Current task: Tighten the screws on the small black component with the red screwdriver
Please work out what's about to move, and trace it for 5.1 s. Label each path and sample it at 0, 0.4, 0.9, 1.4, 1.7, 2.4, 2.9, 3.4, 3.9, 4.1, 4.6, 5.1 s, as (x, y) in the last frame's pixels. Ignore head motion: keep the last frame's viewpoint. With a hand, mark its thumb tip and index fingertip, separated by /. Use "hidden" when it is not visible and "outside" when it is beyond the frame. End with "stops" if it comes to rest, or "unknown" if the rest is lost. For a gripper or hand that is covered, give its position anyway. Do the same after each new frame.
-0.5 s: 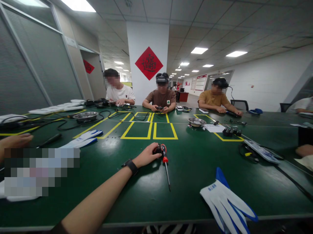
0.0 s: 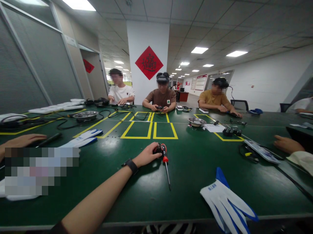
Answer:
red and black screwdriver: (165, 161) (165, 161) (166, 161) (176, 139) (177, 133) (175, 134) stops

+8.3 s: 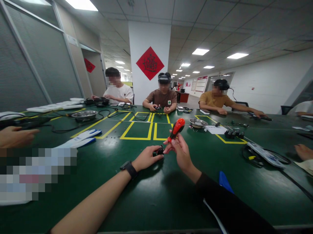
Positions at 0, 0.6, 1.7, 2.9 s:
right hand: (174, 139)/(172, 134) (173, 139)/(173, 134) (174, 139)/(172, 136) (174, 139)/(177, 137)

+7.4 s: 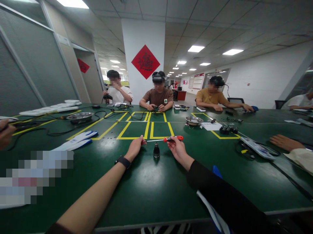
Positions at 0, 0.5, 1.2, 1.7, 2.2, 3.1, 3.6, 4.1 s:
red and black screwdriver: (166, 140) (164, 139) (161, 154) (163, 160) stops
left hand: (143, 136)/(145, 143) (142, 136)/(143, 140) (148, 138)/(149, 142) (154, 146)/(156, 147) (154, 144)/(155, 147) (158, 157)/(153, 150) stops
right hand: (171, 137)/(172, 138) (167, 140)/(170, 137) (162, 147)/(163, 151) (158, 146)/(158, 145) (158, 146)/(157, 145) (158, 154)/(159, 154) (157, 152)/(158, 153) (159, 148)/(161, 149)

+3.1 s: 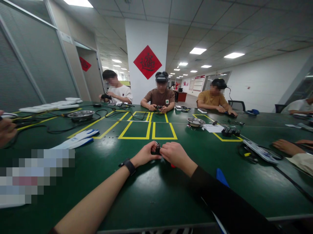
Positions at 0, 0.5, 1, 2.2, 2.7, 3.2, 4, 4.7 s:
red and black screwdriver: (170, 164) (170, 164) (170, 164) (179, 142) (176, 138) (177, 135) (173, 135) (178, 134)
left hand: (162, 158)/(157, 151) (162, 157)/(157, 151) (162, 157)/(158, 151) (162, 155)/(164, 145) (165, 153)/(166, 147) (166, 155)/(162, 152) (165, 152)/(163, 152) (166, 153)/(166, 149)
right hand: (162, 155)/(163, 155) (161, 153)/(162, 154) (163, 148)/(165, 150) (182, 132)/(180, 135) (177, 132)/(178, 132) (176, 134)/(175, 131) (171, 140)/(173, 129) (169, 142)/(169, 134)

